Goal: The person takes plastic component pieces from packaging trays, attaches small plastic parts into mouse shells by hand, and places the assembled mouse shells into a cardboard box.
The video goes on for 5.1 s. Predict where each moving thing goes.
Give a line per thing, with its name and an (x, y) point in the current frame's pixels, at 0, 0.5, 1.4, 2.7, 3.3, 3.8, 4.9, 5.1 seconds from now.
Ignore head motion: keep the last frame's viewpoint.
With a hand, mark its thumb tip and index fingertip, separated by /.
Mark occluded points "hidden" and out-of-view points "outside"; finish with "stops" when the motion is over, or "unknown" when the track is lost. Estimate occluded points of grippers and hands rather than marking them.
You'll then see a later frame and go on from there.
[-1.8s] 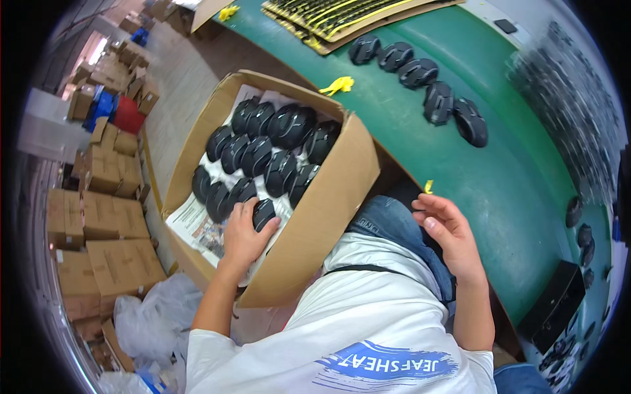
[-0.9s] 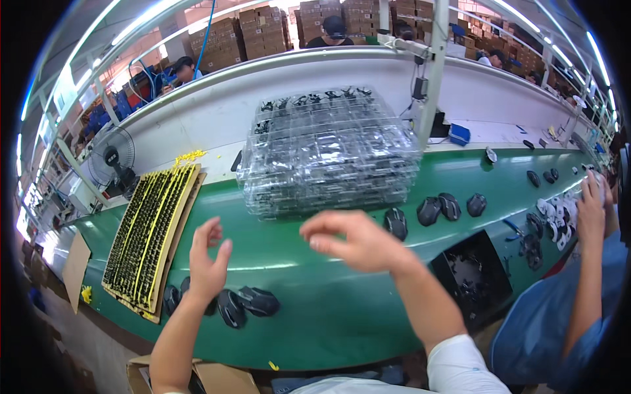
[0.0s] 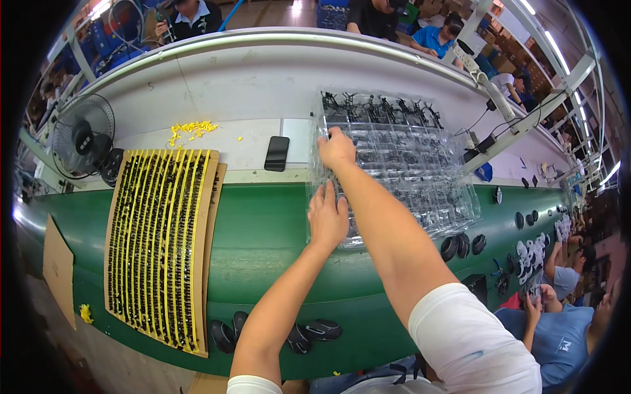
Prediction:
pile of black plastic strips: hidden hidden hidden (447, 270) (447, 270) (408, 307) (429, 299) (429, 299)
left hand: (342, 200)/(324, 181) (328, 181)/(316, 162) (339, 102)/(321, 96) (339, 94)/(326, 99) (437, 190)/(427, 211) (408, 308)/(403, 309) (358, 98)/(347, 86) (362, 105)/(347, 96)
right hand: (319, 138)/(333, 133) (402, 209)/(383, 201) (434, 290)/(433, 280) (429, 107)/(431, 107) (475, 159)/(465, 162) (421, 303)/(419, 301) (404, 103)/(407, 99) (394, 106)/(403, 101)

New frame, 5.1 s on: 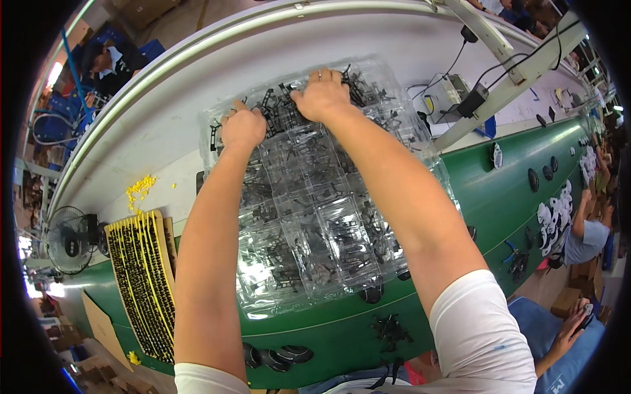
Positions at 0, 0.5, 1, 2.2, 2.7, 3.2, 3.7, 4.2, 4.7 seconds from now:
pile of black plastic strips: (391, 332) (391, 332) (391, 332) (392, 329) (391, 321) (401, 321) (394, 328) stops
handful of black plastic strips: hidden hidden hidden hidden hidden hidden (277, 106) (277, 97) (278, 90)
left hand: (256, 110)/(238, 104) (249, 109)/(232, 106) (243, 105)/(236, 106) (378, 334)/(376, 335) (410, 320)/(406, 313) (400, 336)/(396, 323) (225, 142)/(223, 132) (231, 133)/(215, 126) (222, 124)/(216, 116)
right hand: (296, 93)/(314, 75) (294, 94)/(309, 79) (305, 82)/(310, 78) (410, 316)/(409, 317) (416, 309)/(416, 308) (424, 289)/(423, 286) (284, 104)/(295, 94) (267, 111)/(286, 83) (279, 89)/(287, 81)

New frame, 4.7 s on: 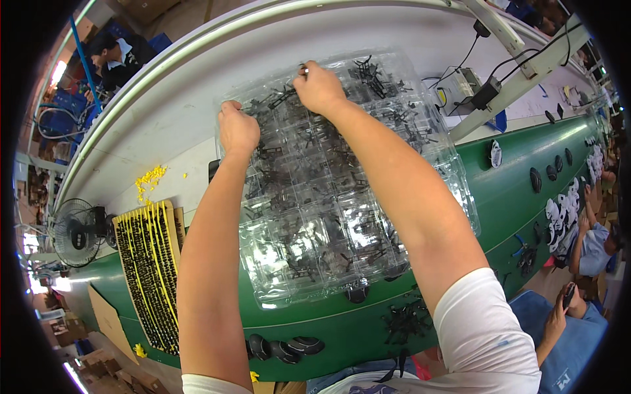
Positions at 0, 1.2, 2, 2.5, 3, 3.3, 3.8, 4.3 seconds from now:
handful of black plastic strips: (299, 79) (366, 70) (384, 64) (490, 199) hidden hidden hidden hidden
handful of black plastic strips: (237, 108) (297, 84) (296, 88) (298, 116) hidden hidden hidden hidden
left hand: (241, 112)/(235, 104) (297, 96)/(289, 94) (298, 98)/(291, 96) (297, 138)/(293, 129) (394, 346)/(395, 342) (400, 342)/(405, 336) (400, 339)/(402, 330) (369, 374)/(367, 371)
right hand: (300, 77)/(307, 70) (370, 81)/(372, 79) (375, 66)/(378, 73) (474, 216)/(460, 194) (420, 320)/(423, 311) (414, 324)/(421, 311) (420, 312)/(423, 299) (409, 264)/(409, 252)

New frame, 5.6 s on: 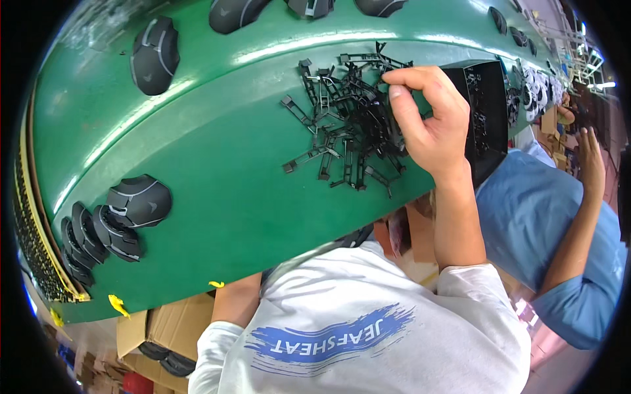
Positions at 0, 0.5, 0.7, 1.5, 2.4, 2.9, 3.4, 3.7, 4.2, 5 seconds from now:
black mouse shell: (155, 56) (155, 56) (155, 56) (155, 56) (164, 205) (280, 256) (278, 257) (278, 250) (281, 252) (267, 241)
black plastic strip: hidden hidden hidden hidden hidden (315, 250) (285, 259) (284, 256) (279, 254) hidden
left hand: (309, 229)/(305, 224) (285, 230)/(275, 215) (293, 292)/(280, 267) (148, 159)/(141, 133) (200, 216)/(140, 183) (281, 288)/(270, 268) (270, 281)/(265, 261) (262, 272)/(264, 258) (249, 271)/(262, 256) (270, 281)/(238, 227)
right hand: (399, 90)/(395, 80) (403, 129)/(403, 119) (392, 151)/(389, 137) (390, 160)/(394, 142) (409, 146)/(411, 125) (319, 262)/(314, 244) (309, 262)/(307, 285) (303, 263)/(301, 281) (305, 282)/(295, 277) (304, 271)/(289, 217)

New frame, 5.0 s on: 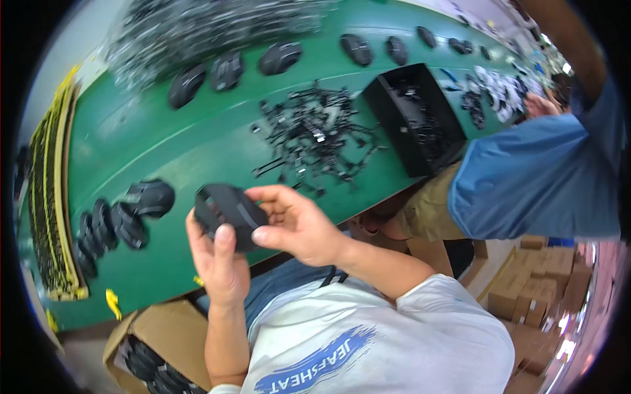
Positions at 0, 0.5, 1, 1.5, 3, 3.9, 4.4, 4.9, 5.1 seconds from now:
black mouse shell: (231, 217) (237, 237) (247, 238) (246, 237) (226, 261) (234, 265) (241, 261) (252, 254) (258, 254)
small black plastic button piece: hidden hidden (395, 133) (272, 238) (221, 255) (225, 261) hidden hidden hidden
left hand: (221, 230)/(208, 198) (197, 223)/(252, 191) (206, 222)/(249, 192) (206, 232)/(235, 196) (198, 286)/(209, 221) (198, 274)/(213, 235) (213, 275)/(220, 230) (220, 257)/(232, 219) (234, 268)/(231, 224)
right hand: (255, 236)/(245, 194) (413, 111)/(415, 104) (407, 126)/(401, 121) (276, 247)/(269, 230) (231, 262)/(228, 249) (225, 262)/(213, 223) (235, 264)/(218, 222) (238, 256)/(227, 221) (247, 263)/(229, 225)

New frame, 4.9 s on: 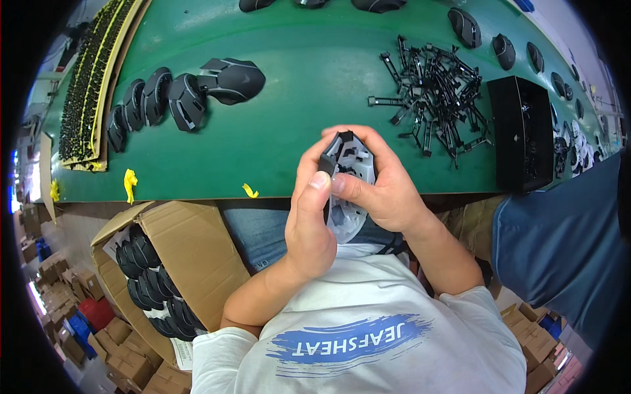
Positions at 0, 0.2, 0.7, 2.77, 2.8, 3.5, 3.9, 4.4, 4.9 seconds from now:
black mouse shell: (346, 185) (355, 188) (322, 212) hidden hidden hidden hidden hidden hidden
black mouse shell: (256, 4) (256, 4) (256, 4) outside (241, 1) (287, 53) (335, 125) (311, 138) (251, 147)
small black plastic button piece: hidden hidden hidden hidden hidden hidden (521, 129) (334, 198) (299, 233)
left hand: (311, 173)/(335, 136) (326, 192)/(335, 141) (288, 239)/(300, 155) (242, 3)/outside (243, 5)/outside (245, 3)/outside (291, 94)/(358, 77) (253, 135)/(304, 99) (213, 149)/(242, 109)
right hand: (330, 181)/(330, 136) (339, 192)/(331, 141) (310, 227)/(283, 150) (520, 124)/(523, 121) (515, 125)/(518, 120) (512, 134)/(512, 128) (521, 129)/(519, 121) (343, 211)/(341, 193) (307, 246)/(306, 229)

